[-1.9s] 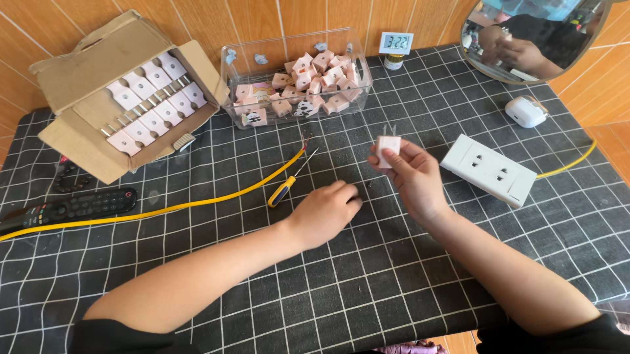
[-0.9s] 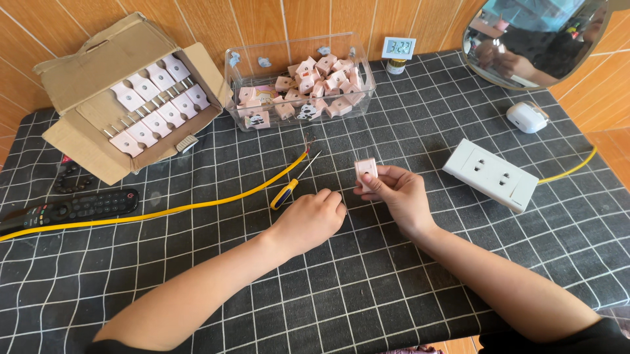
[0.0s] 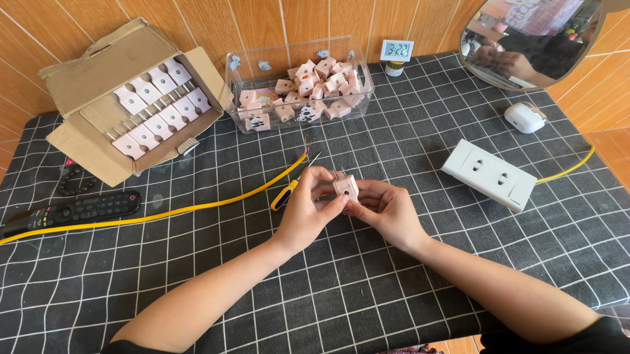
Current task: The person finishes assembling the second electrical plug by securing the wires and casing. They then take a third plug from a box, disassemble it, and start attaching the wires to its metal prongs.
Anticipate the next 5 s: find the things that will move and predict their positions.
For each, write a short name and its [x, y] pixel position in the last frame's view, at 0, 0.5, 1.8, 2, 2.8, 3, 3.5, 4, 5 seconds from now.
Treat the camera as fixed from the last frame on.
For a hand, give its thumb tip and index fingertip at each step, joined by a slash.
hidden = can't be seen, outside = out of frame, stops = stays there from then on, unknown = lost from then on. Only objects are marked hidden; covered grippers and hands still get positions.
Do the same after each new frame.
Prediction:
pink two-prong plug: [345, 188] [343, 188] [331, 183] [334, 184] [345, 192] [345, 191] [346, 192] [348, 195] [351, 201]
left hand: [347, 198]/[332, 179] [341, 192]/[327, 168] [332, 185]/[319, 165] [334, 187]/[322, 166] [347, 197]/[343, 179] [347, 198]/[344, 179] [348, 197]/[348, 180] [351, 197]/[351, 181] [347, 198]/[356, 181]
right hand: [341, 206]/[342, 186] [340, 207]/[342, 185] [351, 216]/[349, 215] [352, 205]/[351, 204] [352, 191]/[344, 196] [344, 205]/[343, 196] [342, 204]/[342, 195] [345, 203]/[342, 198] [354, 198]/[347, 201]

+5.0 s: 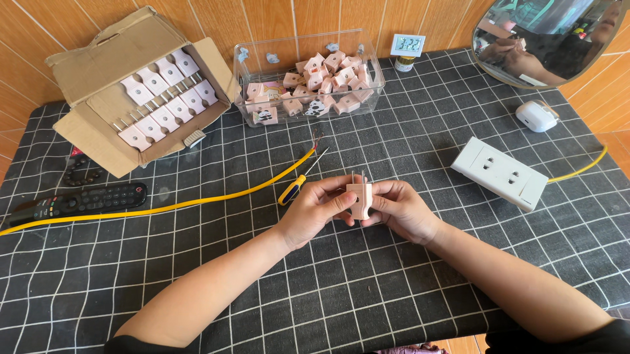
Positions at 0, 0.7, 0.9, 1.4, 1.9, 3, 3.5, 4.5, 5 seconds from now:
pink two-prong plug: [359, 198] [374, 170] [388, 153] [387, 153] [383, 157] [377, 168] [377, 166] [388, 160] [386, 160]
yellow and blue screwdriver: [301, 180] [301, 179] [301, 179] [340, 175] [343, 183] [331, 193] [346, 190] [341, 185] [336, 198]
left hand: [357, 195]/[365, 178] [331, 185]/[328, 165] [288, 192]/[290, 176] [339, 182]/[345, 168] [342, 193]/[349, 183] [344, 192]/[337, 174] [347, 196]/[354, 199] [337, 191]/[346, 180] [339, 190]/[357, 185]
right hand: [362, 195]/[355, 198] [370, 177]/[368, 169] [386, 161]/[383, 154] [384, 162]/[383, 157] [378, 167]/[380, 161] [371, 180]/[381, 175] [371, 176]/[379, 173] [382, 171]/[398, 164] [380, 169]/[392, 156]

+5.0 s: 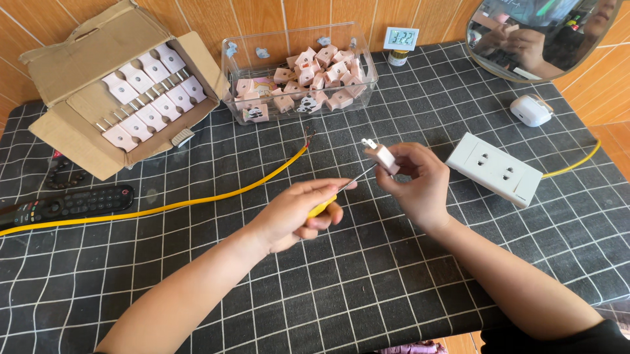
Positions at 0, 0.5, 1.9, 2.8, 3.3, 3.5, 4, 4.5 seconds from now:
pink two-prong plug: [382, 157] [381, 156] [380, 151] [385, 159] [396, 152] [394, 153] [395, 152] [388, 150]
yellow and blue screwdriver: [332, 199] [331, 188] [332, 181] [333, 184] [340, 181] [334, 178] [342, 189] [333, 178]
left hand: [334, 189]/[353, 184] [332, 194]/[328, 180] [332, 190]/[336, 177] [333, 188]/[334, 182] [336, 190]/[344, 185] [326, 180]/[331, 177] [341, 194]/[350, 180] [334, 187]/[338, 175]
right hand: [376, 166]/[389, 153] [376, 169]/[388, 158] [375, 161]/[375, 155] [375, 170]/[391, 163] [383, 163]/[402, 160] [383, 165]/[402, 161] [381, 165]/[400, 160] [379, 164]/[394, 157]

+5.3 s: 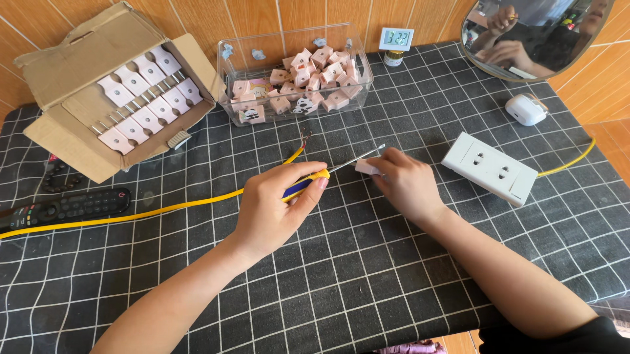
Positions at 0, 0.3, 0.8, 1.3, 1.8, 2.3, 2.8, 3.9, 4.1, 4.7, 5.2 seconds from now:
pink two-prong plug: [369, 167] [371, 152] [378, 151] [374, 155] [380, 154] [383, 150] [380, 153] [379, 151] [377, 145] [373, 147] [379, 145]
yellow and blue screwdriver: [322, 175] [324, 174] [329, 192] [334, 193] [335, 188] [335, 183] [337, 187] [323, 179] [323, 178] [308, 167] [324, 181]
left hand: [323, 179]/[327, 167] [315, 183]/[325, 166] [329, 198]/[329, 187] [328, 203]/[339, 189] [329, 202]/[342, 192] [327, 194]/[342, 176] [326, 195]/[346, 183] [323, 185]/[329, 171] [322, 183]/[328, 170] [310, 172]/[311, 168] [327, 188]/[327, 177]
right hand: [376, 176]/[370, 164] [365, 167]/[365, 156] [370, 167]/[370, 154] [365, 170]/[370, 158] [373, 168]/[383, 159] [374, 164]/[386, 153] [373, 163]/[383, 151] [372, 155]/[381, 150] [377, 159]/[384, 151] [386, 151]/[374, 137] [389, 155]/[376, 138]

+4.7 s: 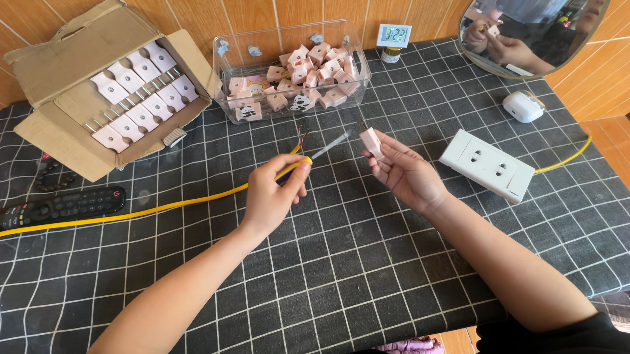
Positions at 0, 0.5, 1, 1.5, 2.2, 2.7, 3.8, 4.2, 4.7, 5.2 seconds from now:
yellow and blue screwdriver: [306, 161] [322, 176] [324, 179] [330, 182] [324, 181] [323, 178] [319, 176] [324, 176] [322, 180] [320, 182]
left hand: [307, 166]/[309, 163] [324, 182]/[325, 172] [324, 185]/[325, 173] [326, 191]/[338, 177] [324, 186]/[332, 173] [324, 183]/[329, 169] [322, 180]/[328, 167] [317, 183]/[334, 175] [325, 186]/[327, 177] [324, 186]/[324, 179]
right hand: [383, 147]/[372, 132] [386, 150]/[373, 133] [387, 141]/[370, 145] [385, 144]/[373, 149] [369, 160]/[375, 145] [376, 153]/[374, 152] [377, 154]/[371, 138] [372, 155]/[378, 134] [366, 159]/[376, 137] [362, 163]/[374, 142]

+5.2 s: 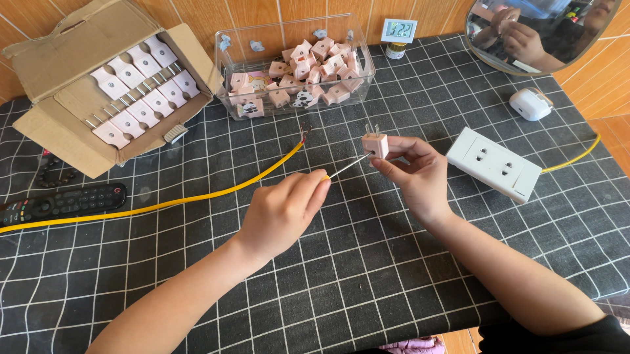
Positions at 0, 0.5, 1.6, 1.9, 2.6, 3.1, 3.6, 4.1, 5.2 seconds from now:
pink two-prong plug: [375, 146] [375, 147] [365, 157] [367, 156] [376, 150] [377, 151] [376, 151] [373, 153] [392, 136]
yellow and blue screwdriver: [324, 180] [332, 179] [334, 184] [329, 185] [332, 181] [334, 187] [331, 184] [332, 182] [342, 191]
left hand: [328, 184]/[328, 177] [328, 194]/[341, 187] [331, 193]/[344, 193] [333, 191]/[326, 181] [332, 187]/[335, 178] [334, 194]/[333, 184] [331, 190]/[332, 179] [324, 191]/[341, 184] [340, 206]/[346, 183]
right hand: [366, 161]/[379, 140] [365, 162]/[379, 142] [362, 172]/[371, 146] [365, 168]/[372, 144] [370, 163]/[379, 140] [370, 164]/[379, 142] [368, 165]/[379, 143] [366, 166]/[378, 144] [386, 145]/[395, 128]

